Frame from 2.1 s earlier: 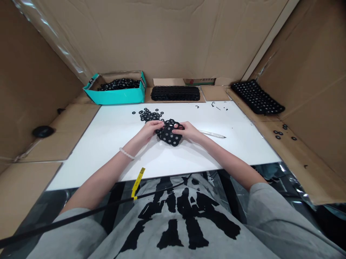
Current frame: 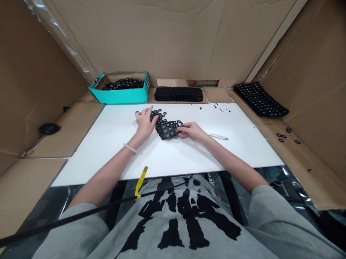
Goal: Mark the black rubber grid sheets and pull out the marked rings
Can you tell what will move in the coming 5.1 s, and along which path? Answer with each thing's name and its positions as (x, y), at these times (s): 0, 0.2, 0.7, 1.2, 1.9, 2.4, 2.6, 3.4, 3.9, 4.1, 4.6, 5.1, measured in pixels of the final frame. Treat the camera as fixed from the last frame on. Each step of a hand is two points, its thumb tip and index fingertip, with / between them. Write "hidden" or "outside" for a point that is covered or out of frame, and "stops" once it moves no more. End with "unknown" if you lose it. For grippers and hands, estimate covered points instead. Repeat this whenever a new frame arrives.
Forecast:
left hand: (160, 117)/(159, 112) (175, 130)/(173, 128) (157, 116)/(159, 113) (173, 130)/(173, 130) (176, 132)/(174, 129) (170, 125)/(172, 129) (160, 116)/(163, 115) (173, 127)/(171, 123) (164, 120)/(166, 121) (163, 120)/(162, 113) (158, 116)/(160, 114) (154, 116)/(157, 118)
right hand: (175, 130)/(179, 131) (174, 132)/(177, 131) (173, 131)/(177, 132) (173, 132)/(178, 129) (174, 132)/(177, 130) (177, 132)/(178, 134) (179, 130)/(179, 132) (178, 129)/(180, 128) (178, 131)/(180, 127) (178, 131)/(180, 126) (181, 131)/(182, 124) (183, 133)/(182, 125)

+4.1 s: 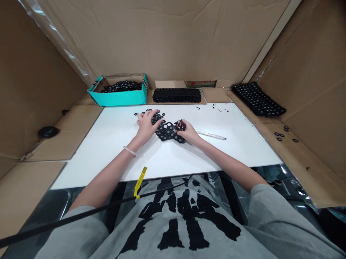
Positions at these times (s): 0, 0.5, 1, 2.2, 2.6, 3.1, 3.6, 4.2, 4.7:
black rubber grid sheet: (170, 132) (171, 131) (171, 131) (177, 131) (174, 128) (175, 127) (177, 130) (174, 130) (177, 132)
left hand: (162, 121)/(160, 114) (157, 118)/(159, 115) (153, 117)/(156, 119) (174, 132)/(174, 133) (160, 121)/(163, 122) (166, 123)/(166, 124) (173, 130)/(173, 128) (160, 119)/(160, 114) (170, 130)/(168, 129)

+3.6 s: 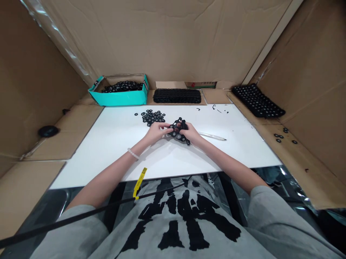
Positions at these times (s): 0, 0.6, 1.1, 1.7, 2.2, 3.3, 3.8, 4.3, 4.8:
black rubber grid sheet: (177, 131) (174, 130) (177, 133) (180, 130) (179, 128) (176, 129) (157, 120) (179, 120) (177, 123)
left hand: (173, 131)/(173, 129) (160, 120)/(160, 115) (170, 131)/(168, 129) (174, 131)/(172, 130) (169, 127)/(168, 124) (170, 134)/(170, 126) (150, 119)/(147, 116) (167, 121)/(166, 119) (156, 114)/(155, 111)
right hand: (180, 133)/(177, 127) (180, 134)/(175, 128) (172, 135)/(174, 131) (175, 131)/(176, 128) (179, 131)/(177, 126) (180, 130)/(180, 125) (164, 119)/(163, 117) (181, 123)/(184, 120) (180, 126)/(183, 123)

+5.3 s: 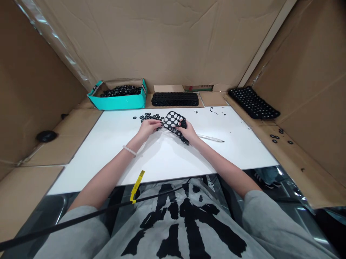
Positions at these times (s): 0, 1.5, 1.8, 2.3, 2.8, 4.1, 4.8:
left hand: (165, 125)/(164, 125) (154, 119)/(154, 116) (170, 131)/(169, 130) (170, 132)/(170, 128) (161, 122)/(163, 122) (165, 123)/(163, 124) (168, 131)/(168, 128)
right hand: (176, 128)/(179, 125) (172, 131)/(177, 125) (171, 131)/(176, 125) (172, 130)/(177, 125) (172, 132)/(176, 124) stops

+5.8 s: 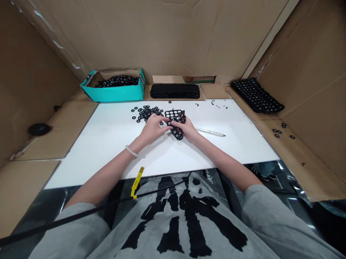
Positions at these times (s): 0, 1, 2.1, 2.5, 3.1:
right hand: (172, 122)/(178, 119) (171, 125)/(177, 119) (172, 125)/(173, 122) stops

